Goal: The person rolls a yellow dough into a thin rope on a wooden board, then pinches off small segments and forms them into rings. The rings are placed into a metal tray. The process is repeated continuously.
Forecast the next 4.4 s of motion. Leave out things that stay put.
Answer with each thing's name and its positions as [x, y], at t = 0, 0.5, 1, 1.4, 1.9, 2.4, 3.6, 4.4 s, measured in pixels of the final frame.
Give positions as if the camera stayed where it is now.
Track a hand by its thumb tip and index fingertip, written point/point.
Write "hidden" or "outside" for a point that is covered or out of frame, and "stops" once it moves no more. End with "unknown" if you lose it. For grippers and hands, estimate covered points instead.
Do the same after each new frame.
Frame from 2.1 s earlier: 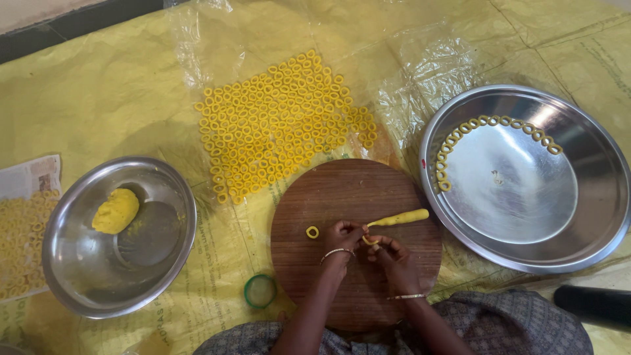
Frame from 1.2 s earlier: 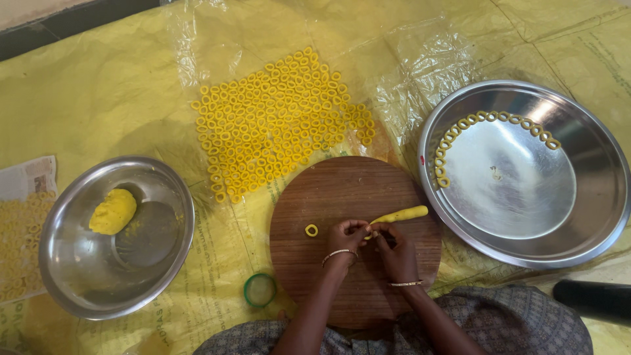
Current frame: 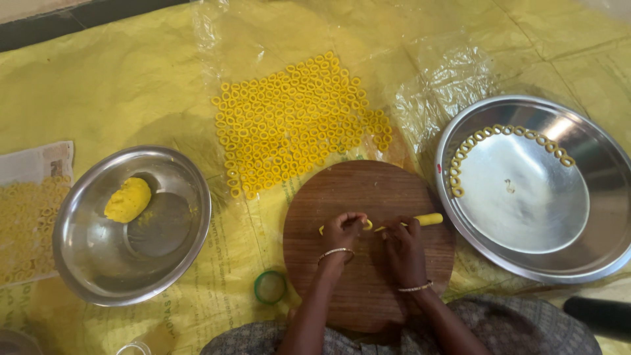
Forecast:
yellow dough rope: [412, 222] [416, 219] [416, 219] [416, 219] [416, 219] [416, 219] [404, 224] [373, 239]
yellow dough ring: [367, 225] [377, 234] [377, 237] [377, 237] [380, 236] [375, 232] [327, 214] [323, 214]
left hand: [365, 218]/[365, 217] [374, 225]/[376, 228] [374, 230]/[375, 231] [376, 230]/[375, 233] [375, 229]/[376, 232] [374, 231]/[370, 228] [321, 220]/[318, 211] [311, 244]/[307, 239]
right hand: [384, 237]/[384, 227] [385, 231]/[382, 227] [385, 230]/[380, 227] [386, 231]/[380, 227] [391, 229]/[385, 225] [389, 231]/[386, 223] [419, 234]/[413, 216] [350, 283]/[350, 249]

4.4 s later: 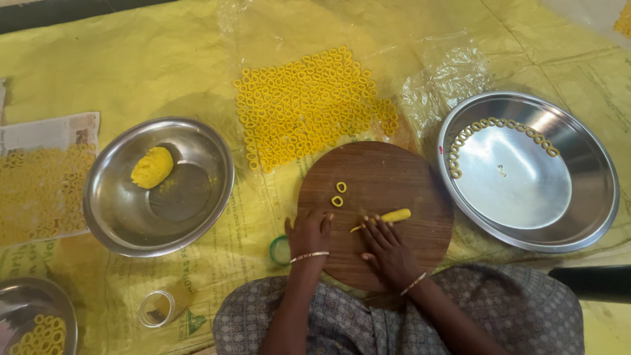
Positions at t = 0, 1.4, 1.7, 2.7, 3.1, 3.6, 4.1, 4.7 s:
right hand: [362, 257]/[364, 225] [358, 222]/[361, 194] [369, 247]/[371, 218] [359, 265]/[356, 234] [361, 257]/[359, 229] [357, 228]/[362, 196] [364, 238]/[369, 207] [367, 242]/[373, 209]

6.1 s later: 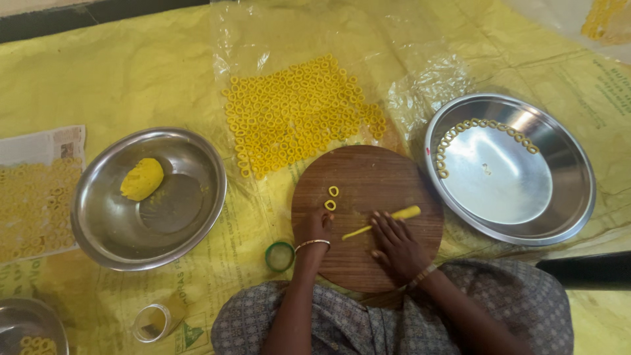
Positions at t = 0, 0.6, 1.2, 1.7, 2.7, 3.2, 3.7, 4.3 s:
yellow dough rope: [385, 220] [382, 215] [382, 211] [385, 211] [385, 210] [391, 224] [389, 222] [400, 218]
left hand: [333, 217]/[329, 215] [331, 218]/[330, 217] [332, 224]/[330, 224] [334, 220]/[332, 220] [332, 220]/[330, 222] [333, 219]/[331, 222] [335, 220]/[332, 219] [364, 231]/[361, 230]
right hand: [371, 252]/[372, 219] [369, 237]/[371, 206] [365, 222]/[370, 192] [372, 220]/[373, 192] [369, 226]/[368, 198] [367, 260]/[366, 229] [365, 262]/[365, 231] [385, 241]/[382, 233]

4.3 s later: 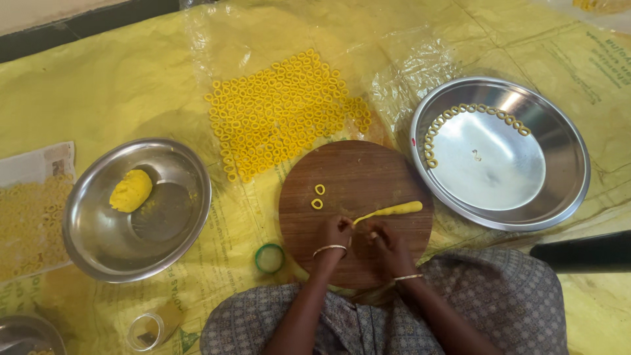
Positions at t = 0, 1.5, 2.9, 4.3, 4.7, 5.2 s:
yellow dough ring: hidden [359, 230] hidden [339, 231] [336, 231] [326, 230]
left hand: [353, 226]/[350, 225] [355, 222]/[357, 224] [342, 230]/[346, 219] [331, 228]/[331, 227] [330, 229]/[331, 225] [320, 230]/[319, 230]
right hand: [374, 236]/[371, 227] [367, 232]/[365, 227] [362, 234]/[360, 227] [398, 212]/[397, 205] [395, 221]/[391, 208] [394, 224]/[386, 208]

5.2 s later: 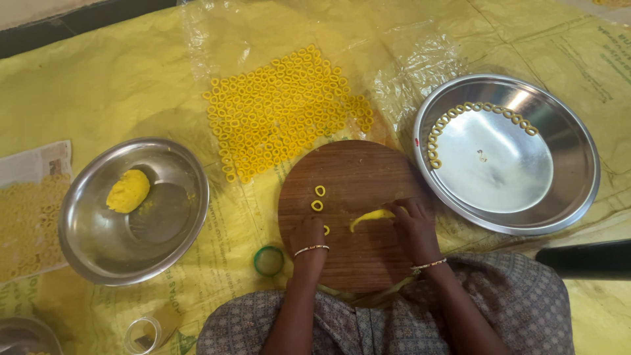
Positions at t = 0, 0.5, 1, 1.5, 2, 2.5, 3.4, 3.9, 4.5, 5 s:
left hand: [319, 229]/[319, 229] [315, 228]/[314, 226] [317, 226]/[313, 216] [322, 219]/[316, 217] [323, 218]/[316, 216] [321, 219]/[315, 213] [322, 222]/[318, 219] stops
right hand: [396, 224]/[387, 207] [380, 235]/[363, 211] [343, 239]/[342, 210] [344, 240]/[346, 210] [354, 251]/[355, 221] [348, 233]/[354, 200] [352, 230]/[360, 200] [354, 233]/[362, 202] [356, 225]/[364, 195] [358, 225]/[366, 195]

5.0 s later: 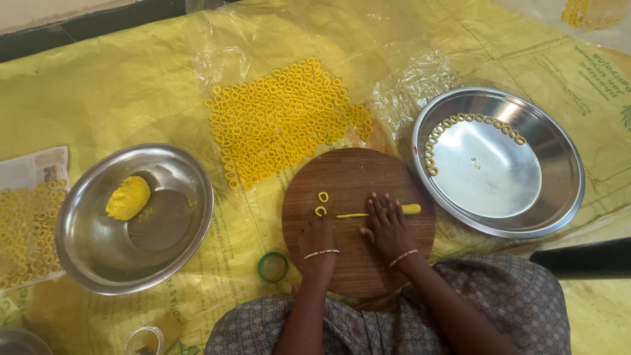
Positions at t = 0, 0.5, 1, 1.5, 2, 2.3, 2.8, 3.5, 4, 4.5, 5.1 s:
yellow dough rope: [383, 212] [387, 215] [391, 215] [390, 216] [391, 217] [390, 218] [390, 217] [396, 214] stops
left hand: [327, 228]/[327, 221] [352, 222]/[354, 214] [364, 223]/[362, 224] [366, 216]/[363, 223] [362, 221]/[362, 220] [362, 223]/[361, 223] [362, 222]/[362, 223] [366, 223]/[362, 213] [360, 213]/[358, 212] [364, 216]/[363, 215] [361, 216]/[364, 218]
right hand: [363, 228]/[371, 199] [382, 226]/[377, 204] [371, 238]/[371, 226] [373, 237]/[370, 230] [377, 231]/[379, 223] [376, 232]/[375, 225] [373, 230]/[371, 224] [376, 230]/[370, 215] [375, 226]/[377, 219] [375, 220]/[372, 216] [373, 223]/[371, 220]

